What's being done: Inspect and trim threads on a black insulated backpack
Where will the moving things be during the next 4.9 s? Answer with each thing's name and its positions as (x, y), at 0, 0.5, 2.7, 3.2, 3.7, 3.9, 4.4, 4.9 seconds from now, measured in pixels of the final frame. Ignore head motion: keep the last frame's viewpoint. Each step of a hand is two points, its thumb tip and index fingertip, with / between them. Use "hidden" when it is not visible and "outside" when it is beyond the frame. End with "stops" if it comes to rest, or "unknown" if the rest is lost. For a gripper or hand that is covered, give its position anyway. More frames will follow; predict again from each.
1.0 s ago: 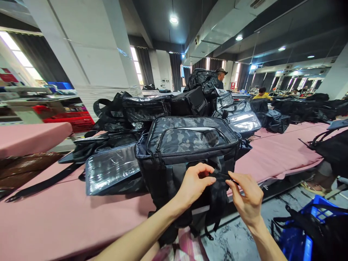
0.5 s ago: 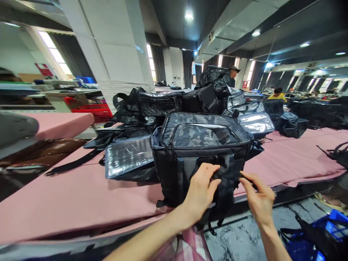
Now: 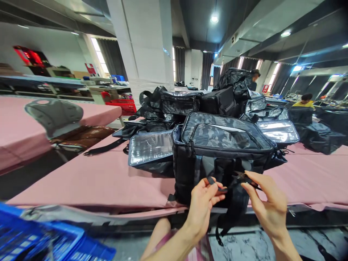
black camouflage insulated backpack: (223, 161) (218, 157) (221, 194) (217, 172) (218, 169) (218, 172) stops
small black thread snips: (247, 180) (221, 176) hidden (248, 161) (285, 195) (285, 228) (247, 213) (240, 208)
left hand: (219, 181)/(217, 180) (217, 186)/(222, 183) (194, 160)/(190, 156) (196, 153)/(192, 146) (208, 195)/(210, 190) (225, 217)/(226, 213) (234, 211)/(233, 211) (232, 211)/(232, 214)
right hand: (246, 183)/(246, 174) (228, 177)/(223, 174) unknown

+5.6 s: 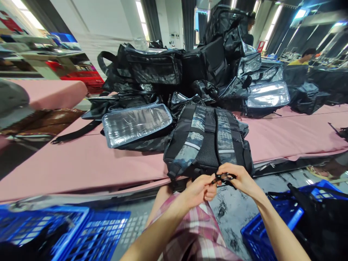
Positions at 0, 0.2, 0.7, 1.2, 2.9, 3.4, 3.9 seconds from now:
black camouflage insulated backpack: (208, 144) (208, 143) (209, 143) (208, 143) hidden hidden (210, 152)
small black thread snips: (225, 177) (231, 173) (227, 171) (226, 170) hidden hidden (220, 194)
left hand: (217, 177)/(218, 189) (203, 178)/(207, 176) (205, 173)/(207, 174) (206, 175)/(206, 176) unknown

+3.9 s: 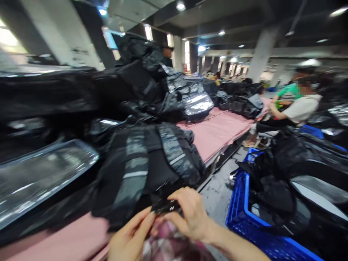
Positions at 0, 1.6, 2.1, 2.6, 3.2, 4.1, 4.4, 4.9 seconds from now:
black camouflage insulated backpack: (148, 170) (150, 173) (155, 178) (159, 182) (163, 192) (162, 193) (163, 193) (160, 198)
small black thread snips: (170, 207) (186, 168) (197, 182) (207, 195) (192, 149) (189, 147) (190, 148) (164, 154)
right hand: (167, 212)/(169, 203) (181, 173)/(183, 169) unknown

